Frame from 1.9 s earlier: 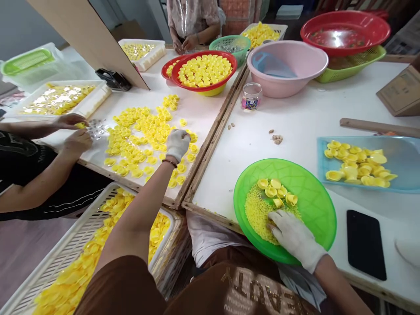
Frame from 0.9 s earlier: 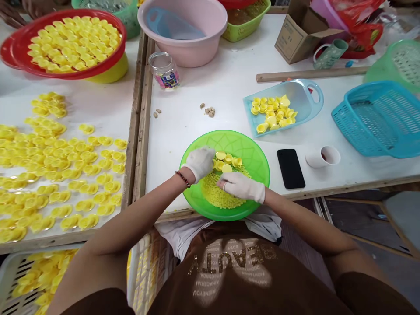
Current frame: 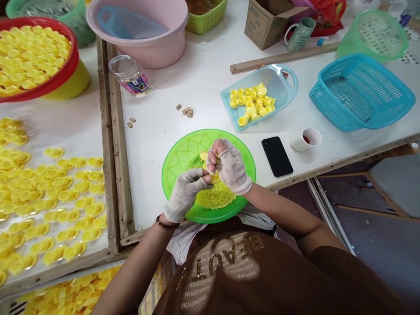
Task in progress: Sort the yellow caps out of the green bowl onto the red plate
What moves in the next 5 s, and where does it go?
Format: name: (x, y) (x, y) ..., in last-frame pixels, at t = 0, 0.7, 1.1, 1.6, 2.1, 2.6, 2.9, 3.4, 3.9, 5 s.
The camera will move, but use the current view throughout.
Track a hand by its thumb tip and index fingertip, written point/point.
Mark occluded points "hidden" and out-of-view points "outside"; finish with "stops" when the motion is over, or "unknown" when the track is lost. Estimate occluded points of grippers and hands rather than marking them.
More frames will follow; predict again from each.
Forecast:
yellow plastic cap: (214, 177) (201, 175) (108, 160) hidden hidden hidden hidden hidden hidden hidden
yellow plastic cap: hidden hidden hidden hidden hidden (209, 168) (215, 175) (214, 174) (214, 174) (186, 165)
left hand: (213, 179)/(210, 176) (196, 174)/(195, 180) (102, 161)/(105, 161) (83, 147)/(71, 153) (199, 157)/(208, 156) (206, 164)/(211, 167) (212, 170)/(218, 170) (210, 173)/(215, 169) (210, 175)/(213, 167) (180, 165)/(181, 164)
right hand: (219, 137)/(218, 154) (213, 184)/(212, 183) (212, 201)/(212, 195) (210, 198)/(211, 195) (205, 193)/(211, 195) (219, 135)/(220, 151) (217, 136)/(218, 151) (220, 133)/(220, 149) (218, 134)/(220, 150) (214, 174)/(212, 179)

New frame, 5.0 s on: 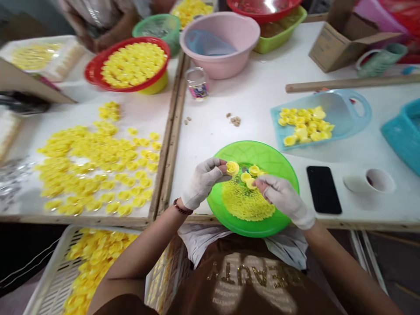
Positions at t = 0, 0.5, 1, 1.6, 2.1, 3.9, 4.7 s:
yellow plastic cap: (232, 168) (135, 126) hidden hidden hidden hidden hidden
yellow plastic cap: hidden hidden hidden (246, 175) (254, 180) hidden hidden
left hand: (228, 167)/(227, 165) (135, 124)/(133, 125) (172, 117)/(173, 118) (250, 172)/(241, 173) (253, 178)/(247, 179) unknown
right hand: (254, 183)/(249, 187) (245, 199)/(242, 199) (231, 204)/(236, 198) (269, 159)/(263, 170) (279, 149)/(267, 158) (231, 209)/(236, 202) (286, 153)/(278, 165)

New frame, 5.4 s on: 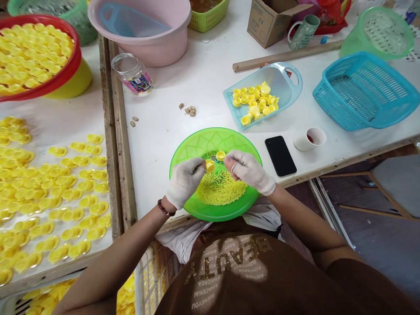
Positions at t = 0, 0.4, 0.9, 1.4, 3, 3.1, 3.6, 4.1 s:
yellow plastic cap: hidden hidden hidden (219, 155) (219, 155) (219, 155) (221, 168) (220, 169)
left hand: (208, 168)/(207, 171) (211, 170)/(211, 173) (214, 170)/(214, 171) (211, 168)/(211, 169) (204, 133)/(202, 129) (215, 138)/(213, 133) (225, 165)/(218, 165) (220, 167)/(214, 165)
right hand: (222, 161)/(227, 168) (212, 176)/(219, 167) (214, 175)/(218, 167) (216, 177)/(215, 165) (207, 193)/(215, 195) (210, 181)/(219, 185) (238, 132)/(233, 145) (239, 135)/(236, 148)

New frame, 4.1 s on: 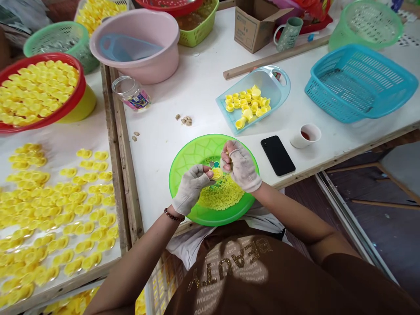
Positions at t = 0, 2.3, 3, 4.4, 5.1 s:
yellow plastic cap: (226, 163) (226, 163) hidden (215, 175) (127, 196)
right hand: (228, 141)/(228, 153) (211, 187)/(209, 186) (220, 166)/(224, 173) (225, 145)/(225, 155) (224, 189)/(222, 184)

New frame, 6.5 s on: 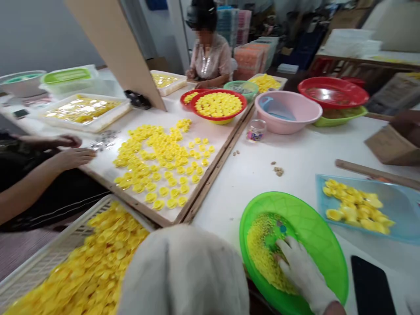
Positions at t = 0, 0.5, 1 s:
right hand: (283, 254)/(278, 246) (278, 253)/(281, 241) (295, 259)/(290, 262)

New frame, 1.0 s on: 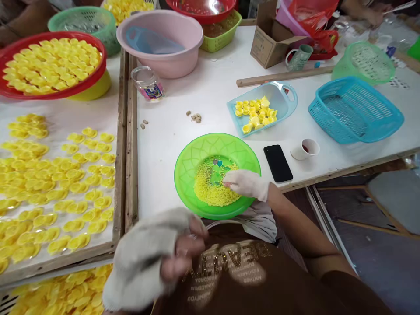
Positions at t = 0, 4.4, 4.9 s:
yellow bowl of beads: (94, 88) hidden (57, 80)
left hand: (181, 257)/(182, 242) (169, 167)/(174, 165) (170, 166)/(174, 165)

